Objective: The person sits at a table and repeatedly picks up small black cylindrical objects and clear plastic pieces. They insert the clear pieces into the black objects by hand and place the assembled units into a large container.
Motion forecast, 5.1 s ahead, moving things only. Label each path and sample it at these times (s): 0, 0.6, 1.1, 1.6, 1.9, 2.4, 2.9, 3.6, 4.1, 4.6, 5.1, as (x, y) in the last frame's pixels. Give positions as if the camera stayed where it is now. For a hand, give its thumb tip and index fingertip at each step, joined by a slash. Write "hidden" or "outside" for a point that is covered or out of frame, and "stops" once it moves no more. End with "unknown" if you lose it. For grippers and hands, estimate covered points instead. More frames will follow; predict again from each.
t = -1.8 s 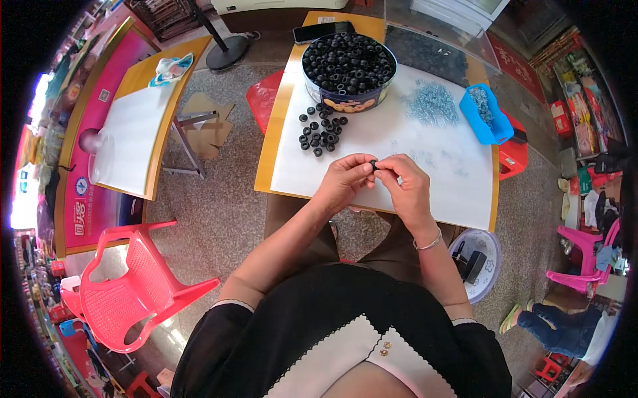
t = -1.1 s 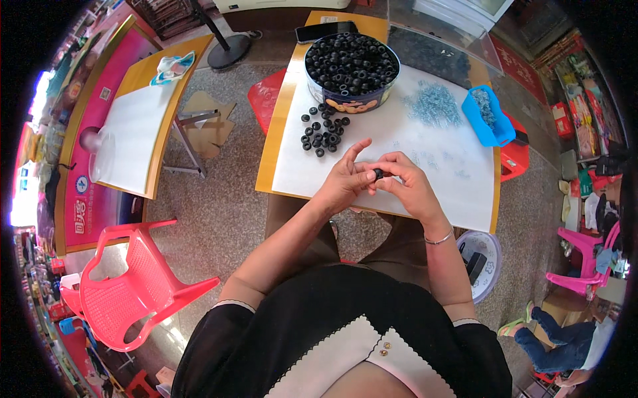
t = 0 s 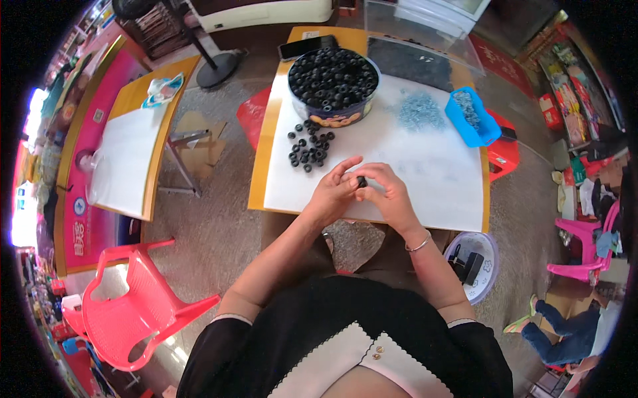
black cylindrical plastic piece: (330, 135) (330, 135) (330, 135) (337, 134) (365, 163) (363, 177) (362, 183) (358, 177) (364, 178) stops
left hand: (355, 180)/(359, 159) (356, 175)/(362, 161) (370, 199)/(375, 196) (354, 178)/(362, 175) (353, 171)/(357, 158) (357, 179)/(362, 171) (357, 183)/(363, 177) (353, 179)/(360, 173) (359, 179)/(367, 172) stops
right hand: (363, 191)/(358, 174) (454, 45)/(458, 41) (380, 163)/(378, 157) (342, 137)/(338, 128) (371, 167)/(367, 163) (374, 183)/(369, 185) (370, 190)/(366, 175) (426, 172)/(428, 170) (374, 181)/(375, 180) (374, 179)/(376, 180) (373, 68)/(369, 68)

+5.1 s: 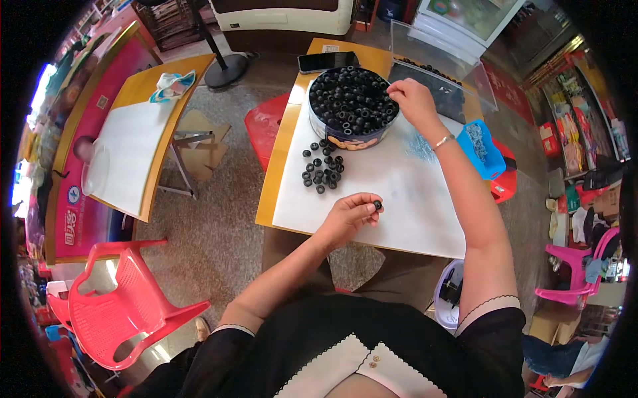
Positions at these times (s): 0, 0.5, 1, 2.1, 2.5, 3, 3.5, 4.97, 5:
black cylindrical plastic piece: (377, 205) (381, 205) (381, 204) (378, 204) (372, 198) (372, 200) (372, 203) (379, 230) (380, 233)
small black plastic insert: hidden hidden hidden (372, 100) (387, 169) (380, 201) hidden hidden hidden
left hand: (372, 205)/(379, 200) (378, 206)/(385, 201) (377, 205)/(385, 200) (374, 204)/(381, 200) (365, 198)/(373, 193) (365, 199)/(372, 193) (368, 200)/(375, 192) (376, 227)/(375, 210) (375, 230)/(373, 210)
right hand: (394, 94)/(390, 93) (382, 94)/(380, 95) (382, 95)/(381, 96) (381, 95)/(376, 94) (392, 171)/(386, 164) (383, 204)/(380, 197) (382, 208)/(380, 200) (388, 237)/(382, 220) (387, 241)/(380, 223)

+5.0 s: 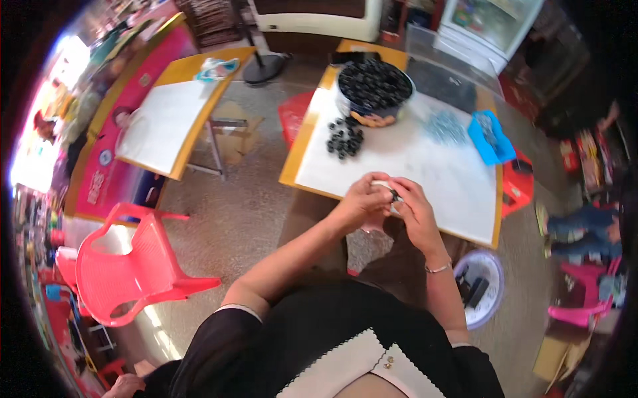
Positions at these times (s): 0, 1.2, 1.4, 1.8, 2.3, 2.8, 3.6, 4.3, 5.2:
black cylindrical plastic piece: (394, 195) (395, 222) (395, 221) (396, 221) (399, 220) (397, 218) (403, 227) (405, 223) (406, 208)
left hand: (389, 193)/(389, 179) (389, 219)/(392, 202) (390, 217)/(391, 203) (394, 220)/(391, 200) (396, 224)/(399, 208) (390, 216)/(396, 205) (398, 223)/(406, 225) (398, 220)/(408, 222) (402, 209)/(410, 206)
right hand: (400, 203)/(394, 185) (395, 233)/(395, 213) (394, 232)/(394, 212) (398, 228)/(392, 214) (398, 226)/(397, 213) (395, 227)/(396, 211) (402, 232)/(400, 210) (404, 227)/(397, 218) (416, 217)/(416, 202)

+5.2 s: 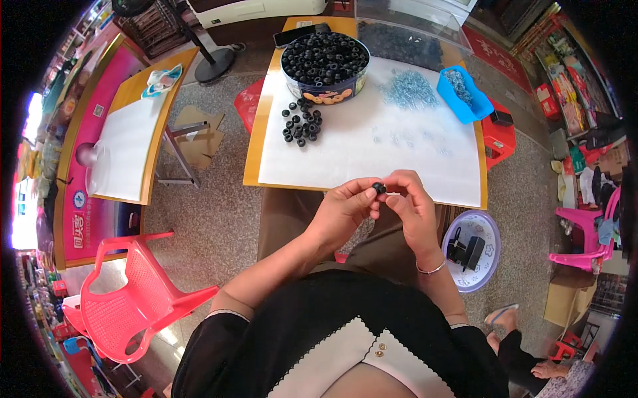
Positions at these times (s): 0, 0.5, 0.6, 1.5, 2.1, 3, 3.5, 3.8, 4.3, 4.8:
black cylindrical plastic piece: (378, 188) (382, 189) (383, 190) (379, 163) (378, 159) (368, 160) (372, 160) (373, 162) (372, 163) (376, 167)
small black plastic insert: (385, 189) (385, 181) (385, 179) (385, 165) hidden hidden (381, 161) (379, 164) (378, 166) hidden
left hand: (373, 190)/(383, 185) (380, 192)/(390, 188) (381, 195)/(390, 187) (373, 164)/(383, 161) (372, 162)/(382, 160) (367, 165)/(372, 157) (367, 161)/(375, 156) (370, 165)/(375, 156) (369, 166)/(372, 158) (369, 168)/(374, 162)
right hand: (389, 197)/(388, 180) (394, 190)/(369, 171) (393, 191)/(371, 175) (390, 174)/(389, 153) (388, 159)/(388, 153) (380, 172)/(379, 161) (388, 167)/(384, 160) (385, 167)/(383, 163) (384, 168)/(380, 165) (381, 167)/(369, 145)

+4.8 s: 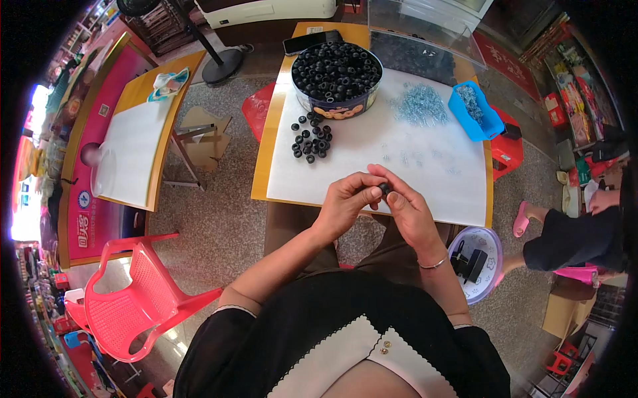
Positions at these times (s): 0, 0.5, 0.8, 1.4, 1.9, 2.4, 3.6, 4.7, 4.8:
black cylindrical plastic piece: (385, 189) (389, 194) (390, 187) (394, 202) (389, 191) (390, 191) (374, 187) stops
small black plastic insert: hidden hidden hidden hidden (395, 191) (406, 193) (410, 202) (405, 204) (404, 205)
left hand: (378, 190)/(384, 184) (383, 194)/(390, 185) (383, 189)/(390, 178) (392, 205)/(401, 196) (384, 191)/(394, 187) (388, 194)/(395, 187) (365, 185)/(376, 180) (364, 190)/(374, 176) (365, 192)/(374, 176)
right hand: (390, 191)/(380, 167) (394, 196)/(383, 174) (400, 189)/(377, 172) (406, 198)/(381, 181) (397, 194)/(391, 172) (409, 192)/(406, 185) (419, 183)/(404, 179) (384, 199)/(386, 187) (383, 201)/(385, 186)

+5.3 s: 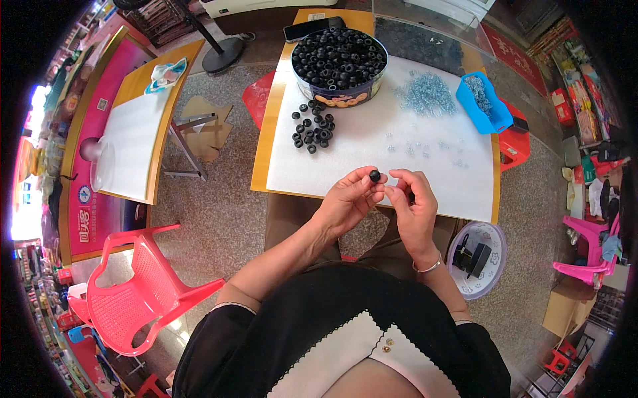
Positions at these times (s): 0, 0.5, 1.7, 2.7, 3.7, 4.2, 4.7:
black cylindrical plastic piece: (375, 176) (368, 169) (380, 161) (381, 167) (353, 153) (379, 174) (384, 179)
small black plastic insert: (412, 197) (411, 188) hidden (415, 183) hidden hidden (409, 192)
left hand: (365, 176)/(374, 170) (359, 168)/(371, 163) (379, 170)/(378, 153) (376, 169)/(383, 160) (350, 155)/(355, 146) (371, 172)/(377, 165) (375, 179)/(381, 175)
right hand: (391, 187)/(393, 175) (392, 178)/(391, 172) (393, 165)/(388, 160) (399, 168)/(396, 163) (426, 164)/(423, 158) (384, 183)/(386, 169) (387, 188)/(388, 174)

